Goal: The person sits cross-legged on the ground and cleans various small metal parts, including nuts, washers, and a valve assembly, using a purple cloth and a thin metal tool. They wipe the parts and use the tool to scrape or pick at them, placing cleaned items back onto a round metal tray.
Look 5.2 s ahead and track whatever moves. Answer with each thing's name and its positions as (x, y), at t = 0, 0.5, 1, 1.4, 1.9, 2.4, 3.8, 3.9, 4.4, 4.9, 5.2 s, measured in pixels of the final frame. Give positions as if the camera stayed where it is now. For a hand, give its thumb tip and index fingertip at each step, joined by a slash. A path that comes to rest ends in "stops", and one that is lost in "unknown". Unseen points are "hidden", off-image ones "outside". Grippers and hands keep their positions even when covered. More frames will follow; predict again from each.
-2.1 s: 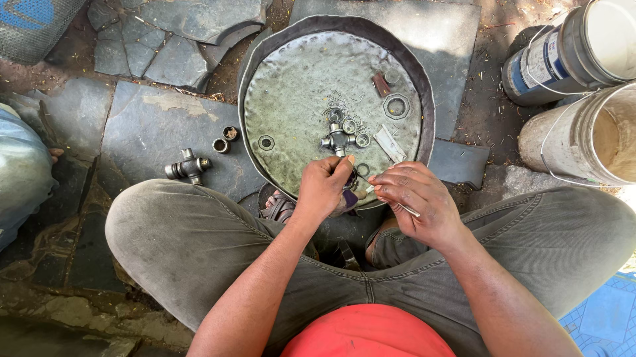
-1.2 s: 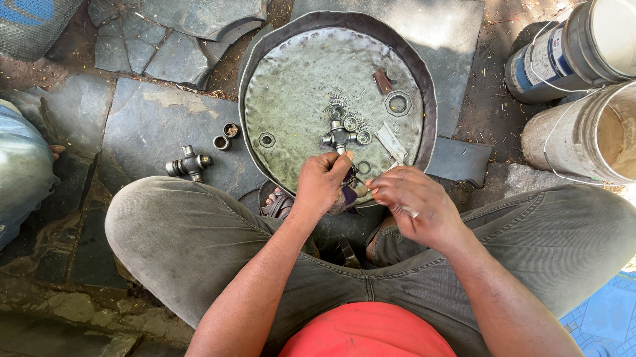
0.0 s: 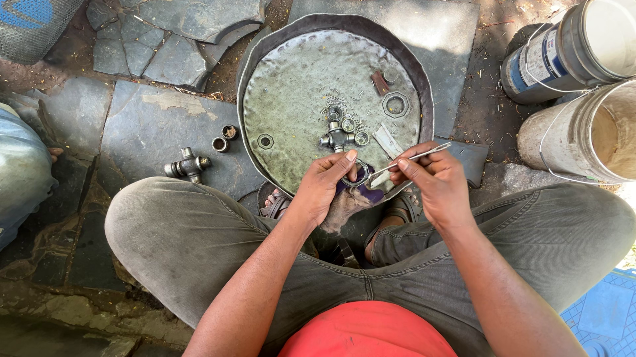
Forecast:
shiny metal ring: (356, 173) (347, 165) (351, 170) (352, 172) (348, 170) (339, 161) (345, 163) (350, 165) (369, 177) (374, 168) (375, 169)
purple and tan cloth rag: (349, 202) (344, 197) (346, 194) (349, 192) (346, 196) (341, 190) (352, 189) (352, 189) (351, 207) (354, 199) (355, 200)
thin metal rod tool: (405, 162) (432, 161) (408, 174) (406, 172) (403, 186) (379, 198) (439, 153) (429, 166) (388, 169) (404, 163) (403, 162)
left hand: (352, 154)/(353, 178) (342, 148)/(344, 171) (351, 153)/(347, 175) (355, 155)/(346, 177) (346, 150)/(346, 174) (331, 144)/(334, 167) (336, 143)/(343, 168) (338, 145)/(346, 171) (350, 156)/(360, 184) (363, 167)/(370, 176) (366, 171)/(367, 177)
right hand: (403, 161)/(403, 159) (423, 160)/(429, 158) (400, 175)/(402, 171) (400, 172)/(401, 168) (391, 181)/(391, 181) (382, 209)/(366, 191) (428, 154)/(420, 149) (432, 150)/(421, 146) (380, 176)/(381, 163) (390, 168)/(382, 165) (390, 168)/(379, 165)

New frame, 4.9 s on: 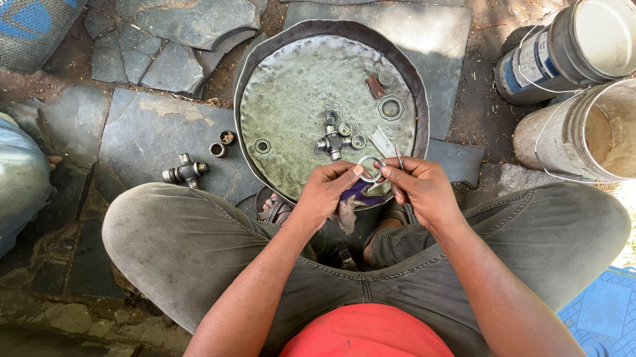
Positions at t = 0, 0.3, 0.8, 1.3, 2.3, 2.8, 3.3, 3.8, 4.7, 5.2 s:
shiny metal ring: (371, 170) (371, 170) (372, 169) (370, 168) (362, 167) (355, 170) (355, 176) (353, 176) (348, 176) (345, 173)
thin metal rod tool: (400, 164) (399, 163) (399, 163) (402, 162) (377, 181) (404, 166) (426, 156) (404, 176) (389, 182) (391, 185)
left hand: (359, 168)/(367, 178) (362, 172)/(365, 178) (363, 175)/(363, 177) (360, 173)/(361, 176) (348, 158)/(372, 167) (342, 162)/(367, 169) (342, 160)/(367, 186) (342, 164)/(368, 178) (337, 161)/(362, 179) (336, 158)/(361, 174)
right hand: (386, 169)/(379, 166) (387, 169)/(376, 167) (387, 169)/(378, 166) (395, 162)/(380, 165) (367, 188)/(367, 174) (390, 168)/(385, 159) (454, 146)/(448, 141) (425, 170)/(416, 165) (406, 182)/(394, 178) (409, 188)/(399, 183)

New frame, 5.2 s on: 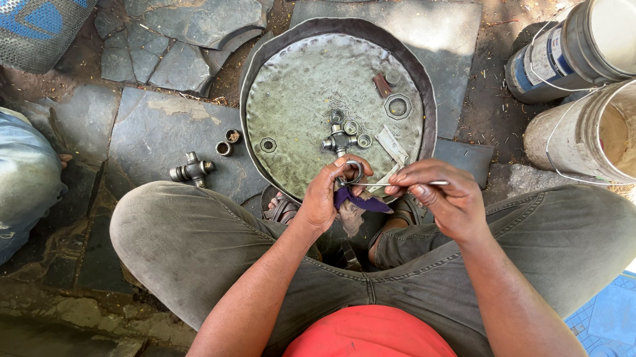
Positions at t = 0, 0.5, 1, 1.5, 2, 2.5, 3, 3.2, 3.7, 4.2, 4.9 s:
shiny metal ring: (350, 173) (346, 167) (346, 166) (338, 163) (336, 159) (313, 151) (301, 148) (320, 144) (337, 155) (359, 168) (361, 170)
purple and tan cloth rag: (353, 206) (348, 201) (348, 201) (347, 196) (348, 194) (337, 178) (330, 173) (355, 163) (359, 188) (363, 198) (363, 197)
thin metal rod tool: (396, 184) (389, 199) (386, 199) (428, 194) (397, 179) (374, 192) (412, 168) (432, 156) (402, 190) (394, 183) (396, 175)
left hand: (341, 157)/(366, 174) (337, 157)/(359, 167) (341, 158)/(358, 163) (331, 152)/(352, 158) (321, 152)/(345, 154) (297, 145)/(319, 140) (289, 142)/(307, 131) (313, 141)/(323, 131) (316, 145)/(346, 144) (354, 162)/(365, 157) (356, 164)/(365, 157)
right hand: (414, 188)/(403, 182) (392, 208)/(385, 199) (390, 207)/(383, 200) (415, 188)/(410, 182) (376, 194)/(378, 185) (355, 212)/(358, 191) (366, 190)/(371, 187) (406, 166)/(415, 167) (388, 208)/(384, 202) (377, 186)/(378, 174) (379, 185)/(378, 180)

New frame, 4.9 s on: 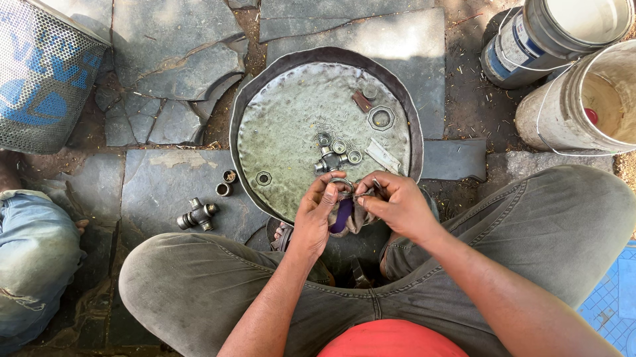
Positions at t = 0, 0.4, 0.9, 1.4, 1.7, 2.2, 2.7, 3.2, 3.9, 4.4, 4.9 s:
shiny metal ring: (341, 188) (341, 190) (334, 188) (333, 187) (335, 186) (347, 191) (351, 192) (352, 194) (354, 198) (354, 201) (357, 203)
thin metal rod tool: (376, 187) (373, 187) (386, 198) (393, 197) (392, 195) (375, 183) (374, 181) (368, 185) (372, 183) (369, 193) (375, 183)
left hand: (333, 185)/(344, 175) (336, 186)/(346, 177) (329, 185)/(336, 175) (325, 181)/(339, 174) (330, 180)/(339, 174) (341, 191)/(341, 174) (347, 193)/(346, 184) (350, 197)/(347, 189) (354, 200)/(350, 194) (351, 198)/(352, 204) (354, 202)/(354, 203)
right hand: (361, 200)/(359, 195) (365, 195)/(365, 187) (358, 204)/(350, 195) (358, 206)/(348, 197) (360, 204)/(350, 192) (372, 188)/(365, 181) (369, 188)/(367, 178) (363, 190)/(363, 181) (360, 195)/(360, 187) (362, 197)/(359, 189) (357, 193)/(357, 183)

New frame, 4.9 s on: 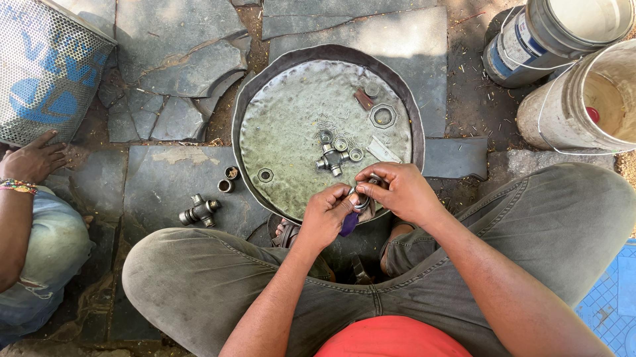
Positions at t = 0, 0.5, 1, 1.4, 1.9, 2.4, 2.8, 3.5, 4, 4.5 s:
shiny metal ring: (359, 199) (355, 191) (350, 191) (345, 190) (346, 194) (338, 194) (334, 196) (340, 197) (350, 203) (352, 203)
purple and tan cloth rag: (353, 219) (354, 214) (351, 214) (348, 212) (347, 213) (342, 215) (338, 218) (343, 217) (357, 217) (358, 214)
thin metal rod tool: (377, 179) (383, 174) (379, 179) (377, 182) (370, 183) (365, 195) (388, 188) (371, 196) (370, 190) (374, 185)
left hand: (356, 198)/(356, 200) (352, 192)/(354, 192) (343, 186)/(346, 199) (338, 181)/(339, 198) (340, 182)/(336, 201) (331, 180)/(334, 198) (329, 183)/(330, 195) (337, 181)/(334, 200) (351, 192)/(339, 206) (353, 193)/(344, 206)
right hand: (359, 189)/(359, 179) (364, 182)/(361, 182) (363, 188)/(364, 181) (362, 189)/(361, 184) (362, 190)/(363, 179) (362, 197)/(351, 190) (367, 209)/(350, 197) (356, 203)/(358, 192) (365, 204)/(357, 202) (364, 197)/(366, 201)

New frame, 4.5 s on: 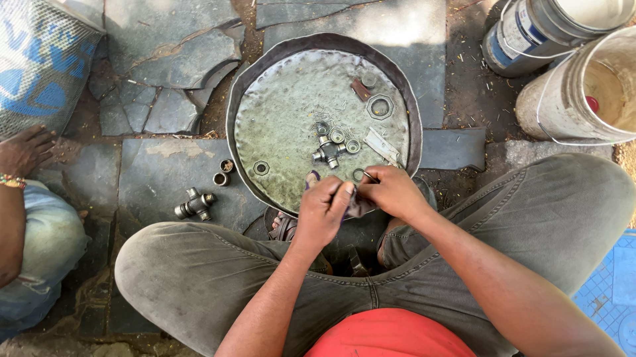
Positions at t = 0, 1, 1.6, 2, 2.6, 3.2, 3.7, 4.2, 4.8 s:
purple and tan cloth rag: (355, 206) (357, 207) (354, 206) (349, 205) (345, 207) (342, 212) stops
thin metal rod tool: (371, 178) (376, 176) (381, 176) (374, 179) (384, 167) (376, 176) (375, 174) stops
left hand: (350, 186)/(340, 199) (353, 187)/(345, 197) (348, 182)/(341, 192) (348, 182)/(341, 194) (333, 176)/(338, 194) stops
right hand: (360, 189)/(363, 194) (362, 192)/(365, 189) (365, 190)/(362, 188) (361, 186)/(368, 178) (368, 178)/(371, 169) (362, 188)/(356, 186) (361, 186)/(355, 183) (361, 187)/(357, 179) (364, 188)/(356, 177)

